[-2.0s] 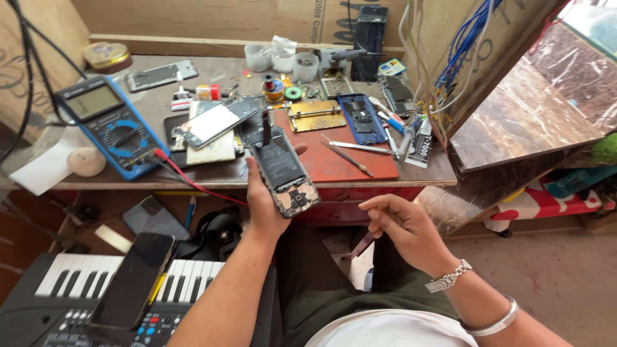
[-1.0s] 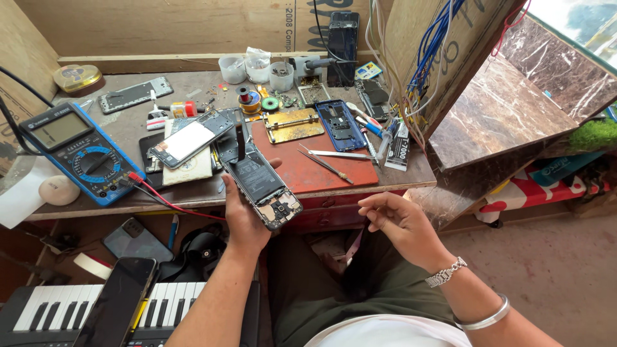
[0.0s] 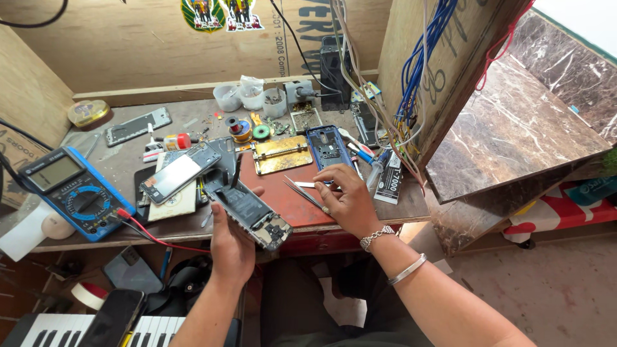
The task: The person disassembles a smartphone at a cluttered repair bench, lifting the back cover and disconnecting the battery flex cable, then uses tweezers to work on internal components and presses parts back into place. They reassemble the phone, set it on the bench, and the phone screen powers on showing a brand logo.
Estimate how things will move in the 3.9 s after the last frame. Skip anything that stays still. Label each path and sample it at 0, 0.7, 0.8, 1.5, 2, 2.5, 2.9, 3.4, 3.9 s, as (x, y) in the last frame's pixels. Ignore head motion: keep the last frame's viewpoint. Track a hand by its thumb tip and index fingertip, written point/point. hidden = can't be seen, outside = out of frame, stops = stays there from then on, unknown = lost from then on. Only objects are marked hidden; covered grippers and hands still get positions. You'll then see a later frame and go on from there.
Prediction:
opened smartphone with exposed battery: (252, 214) (249, 197) (248, 202) (251, 217) (264, 218) (272, 221) (286, 224) (271, 211) (270, 211)
left hand: (212, 203)/(247, 189) (233, 203)/(216, 175) (237, 210)/(211, 177) (250, 242)/(222, 201) (275, 243)/(232, 210) (289, 247)/(238, 229) (296, 265)/(267, 247) (262, 240)/(260, 234) (263, 241)/(264, 231)
right hand: (319, 185)/(319, 181) (321, 182)/(320, 177) (321, 183)/(319, 177) (314, 189)/(315, 183) (317, 193)/(317, 186) (311, 226)/(318, 222) (306, 216)/(314, 211) (286, 204)/(296, 196) (285, 195)/(282, 189)

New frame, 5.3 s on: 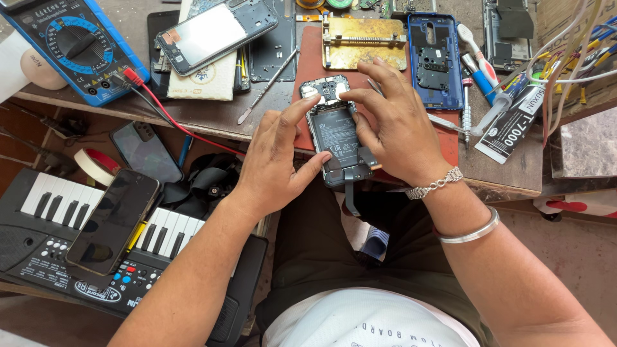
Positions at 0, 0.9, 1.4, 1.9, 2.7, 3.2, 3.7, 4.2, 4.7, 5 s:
left hand: (327, 158)/(312, 97) (326, 157)/(308, 79) (320, 121)/(316, 73) (320, 104)/(317, 79) (318, 100)/(302, 68) (317, 100)/(298, 66) (317, 99)/(299, 65) (315, 100)/(298, 67) (307, 118)/(312, 85) (311, 120)/(317, 87)
right hand: (358, 120)/(346, 97) (357, 118)/(351, 94) (359, 118)/(353, 95) (362, 119)/(349, 94) (362, 115)/(338, 101) stops

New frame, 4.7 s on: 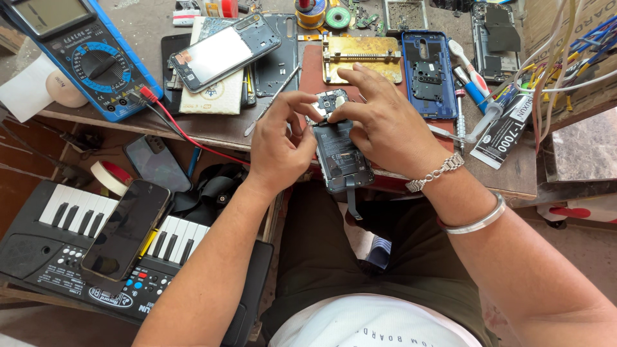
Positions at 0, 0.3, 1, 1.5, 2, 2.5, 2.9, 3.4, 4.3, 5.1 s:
left hand: (308, 130)/(312, 99) (312, 131)/(317, 100) (316, 129)/(320, 101) (316, 131)/(321, 103) (320, 131)/(324, 103) (317, 132)/(324, 107) (318, 132)/(325, 106) (317, 133)/(325, 105) (318, 132)/(326, 106) (317, 131)/(330, 109)
right hand: (357, 131)/(337, 118) (357, 129)/(335, 117) (359, 130)/(337, 119) (358, 133)/(335, 120) (358, 132)/(337, 119) (355, 131)/(336, 120) (355, 130)/(337, 121) (358, 121)/(351, 109) stops

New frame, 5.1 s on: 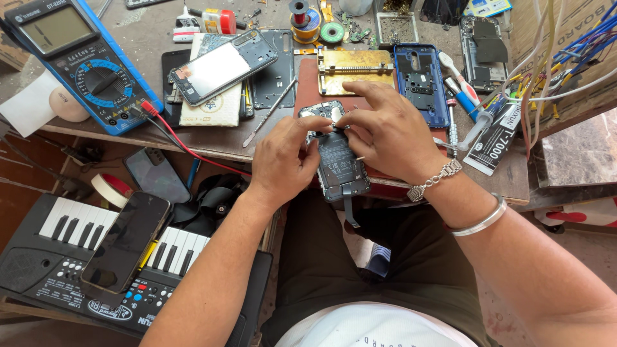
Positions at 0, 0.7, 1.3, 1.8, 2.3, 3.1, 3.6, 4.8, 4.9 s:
left hand: (314, 143)/(326, 122) (313, 144)/(330, 107) (314, 142)/(324, 102) (312, 143)/(324, 100) (311, 144)/(325, 101) (314, 143)/(321, 99) (313, 144)/(318, 100) (310, 142)/(317, 112) (310, 142)/(317, 112)
right hand: (349, 134)/(344, 124) (346, 134)/(345, 124) (344, 125)/(344, 119) (346, 132)/(344, 124) (351, 133)/(337, 122) (353, 135)/(350, 125) (354, 142)/(345, 130) (336, 135)/(335, 126) (337, 134)/(336, 125)

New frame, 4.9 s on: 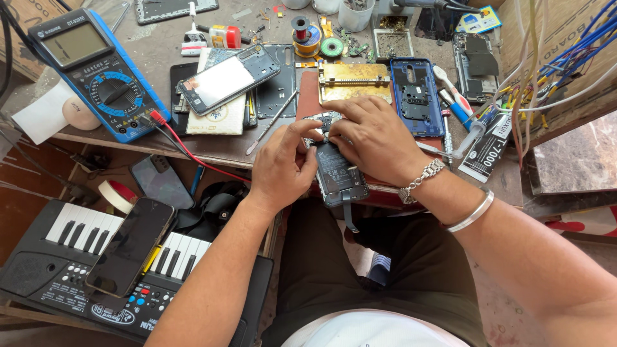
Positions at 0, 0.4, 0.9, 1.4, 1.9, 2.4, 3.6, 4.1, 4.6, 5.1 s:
left hand: (311, 150)/(318, 121) (315, 149)/(321, 130) (314, 150)/(312, 109) (315, 150)/(313, 109) (312, 149)/(321, 117) (314, 149)/(327, 132) stops
right hand: (336, 142)/(336, 134) (337, 143)/(340, 135) (331, 145)/(334, 137) (331, 142)/(332, 133) (343, 142)/(343, 134) (341, 146)/(341, 135) (349, 149)/(349, 135) stops

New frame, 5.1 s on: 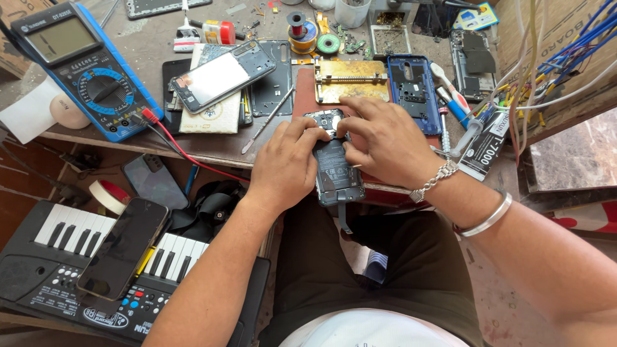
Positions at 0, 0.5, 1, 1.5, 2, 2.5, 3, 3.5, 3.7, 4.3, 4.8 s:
opened smartphone with exposed battery: (334, 157) (334, 157) (335, 158) (335, 158) (316, 154) (318, 153) (326, 144) stops
flat silver tweezers: (436, 149) (436, 149) (436, 149) (436, 149) (436, 149) (436, 149) (436, 149) (436, 149) (436, 149) (461, 138) (486, 182)
left hand: (310, 153)/(324, 135) (309, 153)/(322, 136) (305, 144)/(315, 129) (326, 199)/(307, 180) (287, 171)/(290, 150) (284, 160)/(296, 145) (317, 158)/(293, 131) (311, 193)/(297, 122) (312, 192)/(301, 130) (307, 187)/(298, 133) (313, 190)/(279, 133)
right hand: (347, 149)/(347, 136) (353, 150)/(351, 135) (382, 185)/(384, 176) (362, 213)/(366, 197) (428, 166)/(428, 155) (438, 161)/(443, 153) (473, 154)/(470, 143) (486, 171)/(489, 158) (464, 165)/(469, 156) (436, 145)/(443, 134) (451, 194)/(428, 173)

